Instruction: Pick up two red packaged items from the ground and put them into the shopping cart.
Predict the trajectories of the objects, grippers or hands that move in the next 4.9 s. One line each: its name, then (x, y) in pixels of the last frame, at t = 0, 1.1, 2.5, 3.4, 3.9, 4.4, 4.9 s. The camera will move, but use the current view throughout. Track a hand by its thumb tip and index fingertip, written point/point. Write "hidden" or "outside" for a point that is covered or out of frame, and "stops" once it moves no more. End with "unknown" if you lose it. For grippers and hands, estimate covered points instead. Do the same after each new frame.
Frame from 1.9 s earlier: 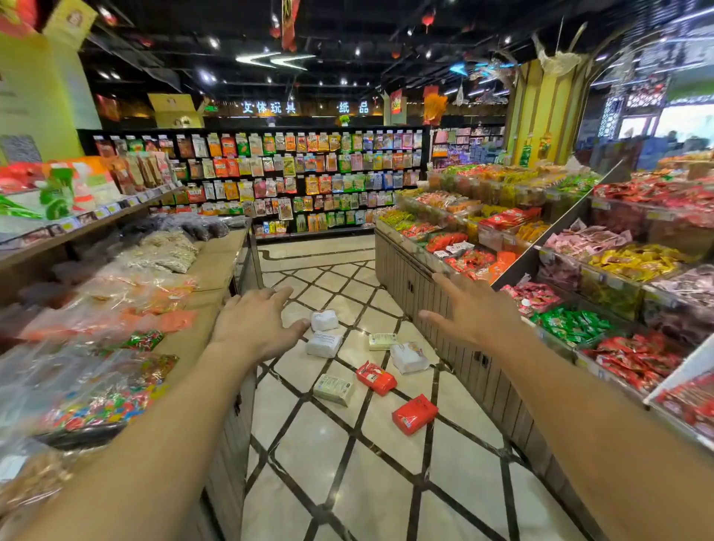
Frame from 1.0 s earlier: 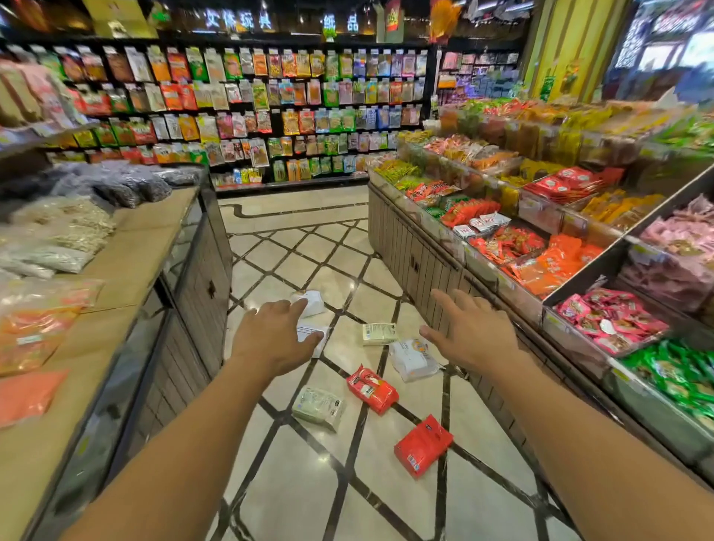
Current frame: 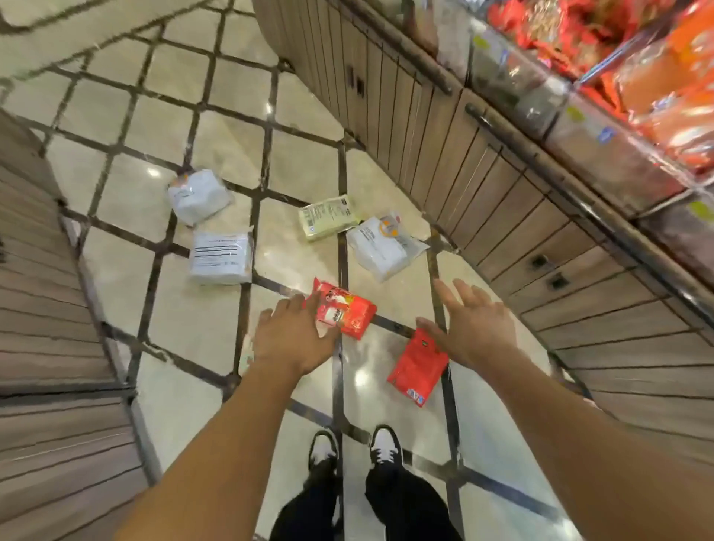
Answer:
red packet with cartoon figures: (343, 309) (338, 308) (539, 156) hidden hidden hidden hidden
red packet with text and barcode: (419, 366) (420, 365) outside hidden hidden hidden hidden
left hand: (338, 319)/(317, 287) (359, 319)/(327, 311) (523, 201)/(521, 87) unknown
right hand: (419, 313)/(438, 273) (415, 352)/(452, 372) outside unknown

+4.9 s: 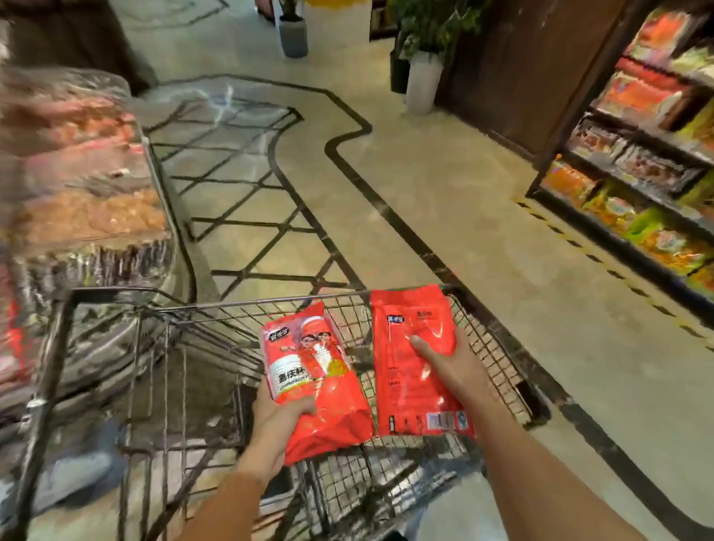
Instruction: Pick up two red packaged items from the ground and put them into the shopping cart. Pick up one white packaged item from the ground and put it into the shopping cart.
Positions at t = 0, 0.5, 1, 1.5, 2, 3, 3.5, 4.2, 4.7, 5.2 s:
red packet with cartoon figures: (316, 382) (326, 389) (324, 395) (318, 405) (318, 405) hidden hidden hidden hidden hidden
red packet with text and barcode: (418, 361) (386, 368) (374, 382) (361, 382) (361, 382) hidden hidden hidden hidden hidden
left hand: (318, 411)/(293, 377) (340, 408)/(305, 390) (332, 427)/(306, 401) (294, 352)/(270, 329) outside unknown
right hand: (409, 338)/(435, 330) (373, 350)/(392, 336) (361, 363)/(382, 354) (327, 342)/(333, 316) (36, 359)/(24, 287) unknown

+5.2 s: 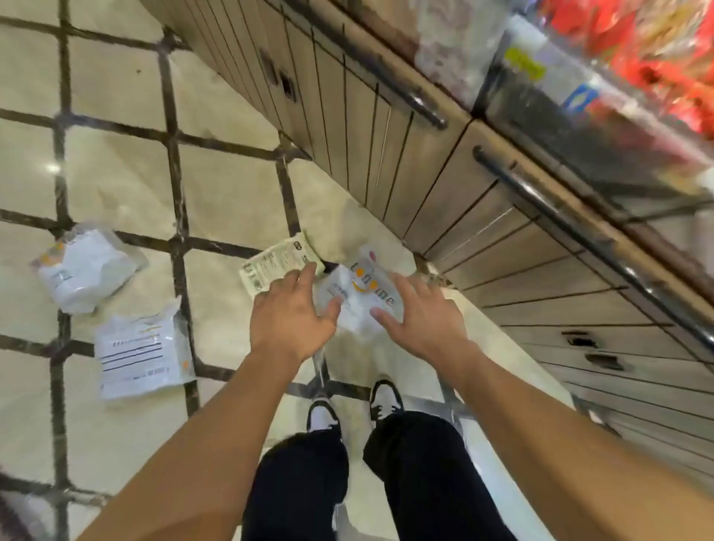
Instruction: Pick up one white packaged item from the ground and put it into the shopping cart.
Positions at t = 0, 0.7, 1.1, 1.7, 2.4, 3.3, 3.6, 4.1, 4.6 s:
left hand: (336, 294)/(310, 260) (357, 281)/(335, 261) (360, 281)/(343, 269) (347, 281)/(327, 267) unknown
right hand: (374, 307)/(393, 270) (382, 288)/(410, 302) (385, 286)/(408, 290) (396, 273)/(432, 270) unknown

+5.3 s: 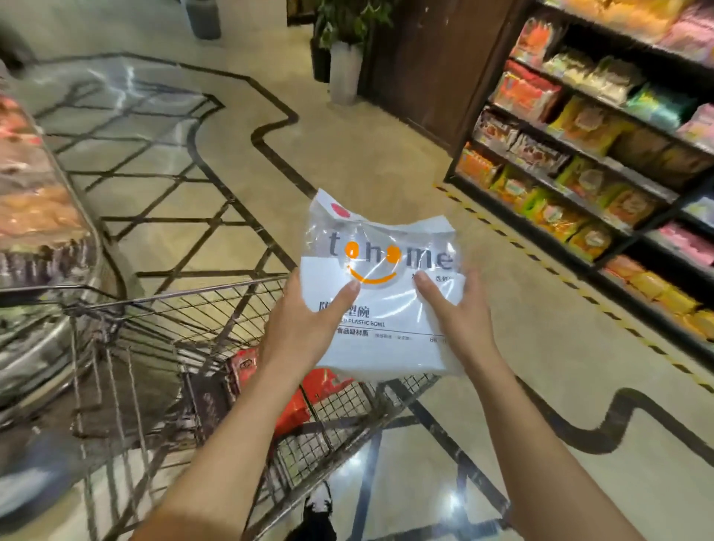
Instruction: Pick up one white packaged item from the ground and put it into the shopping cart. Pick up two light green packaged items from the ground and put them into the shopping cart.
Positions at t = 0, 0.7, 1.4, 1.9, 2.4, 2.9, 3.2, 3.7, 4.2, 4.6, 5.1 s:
white tohome plastic bowl package: (382, 292) (303, 337) (281, 355) (264, 391) hidden hidden hidden hidden hidden hidden hidden
left hand: (353, 282)/(322, 265) (290, 341)/(265, 339) (255, 361)/(232, 360) (127, 406)/(67, 390) unknown
right hand: (418, 272)/(446, 254) (313, 322)/(329, 303) (291, 328)/(300, 314) (173, 364)/(170, 325) unknown

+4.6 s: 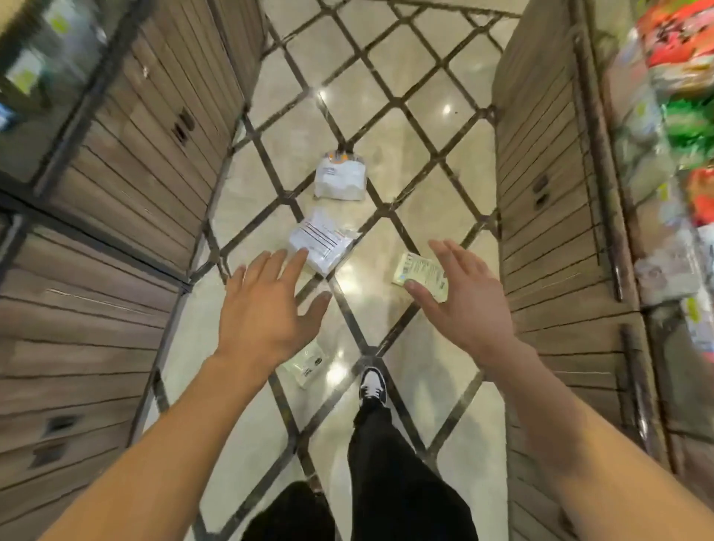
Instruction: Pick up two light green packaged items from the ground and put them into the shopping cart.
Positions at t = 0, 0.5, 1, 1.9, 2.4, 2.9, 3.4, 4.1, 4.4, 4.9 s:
light green packet: (302, 361) (302, 361) (299, 355) (306, 318) (322, 307) (327, 307) (328, 301) (501, 124) outside hidden
light green packet: (422, 274) (422, 274) (422, 274) (399, 283) (408, 290) (383, 287) (376, 285) (605, 202) outside hidden
left hand: (327, 294)/(299, 254) (341, 282)/(324, 266) (316, 320)/(304, 308) (352, 301)/(342, 295) (328, 298)/(310, 276) (335, 298)/(318, 288) (335, 287)/(317, 283) (535, 84)/(486, 68) unknown
right hand: (410, 280)/(433, 239) (379, 279)/(398, 265) (383, 293)/(399, 278) (381, 291)/(394, 299) (392, 288)/(416, 300) (371, 282)/(393, 282) (369, 283)/(387, 267) (652, 160)/(681, 153) unknown

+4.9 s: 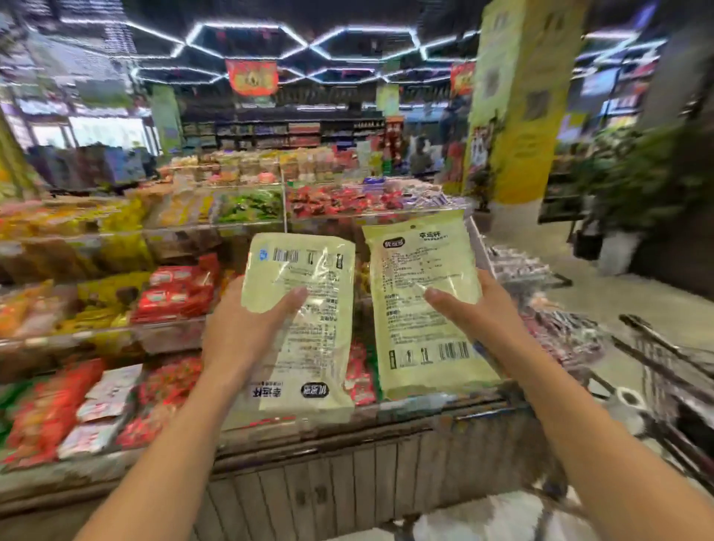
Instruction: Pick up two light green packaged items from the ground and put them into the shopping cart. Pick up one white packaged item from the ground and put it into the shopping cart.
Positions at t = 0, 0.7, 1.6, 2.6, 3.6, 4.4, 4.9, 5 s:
light green packet: (296, 327) outside outside outside outside hidden hidden hidden
light green packet: (430, 305) outside outside outside outside outside hidden hidden
left hand: (305, 284)/(278, 286) outside outside outside outside/(700, 399) outside outside outside
right hand: (428, 295)/(445, 274) outside outside outside outside outside outside outside

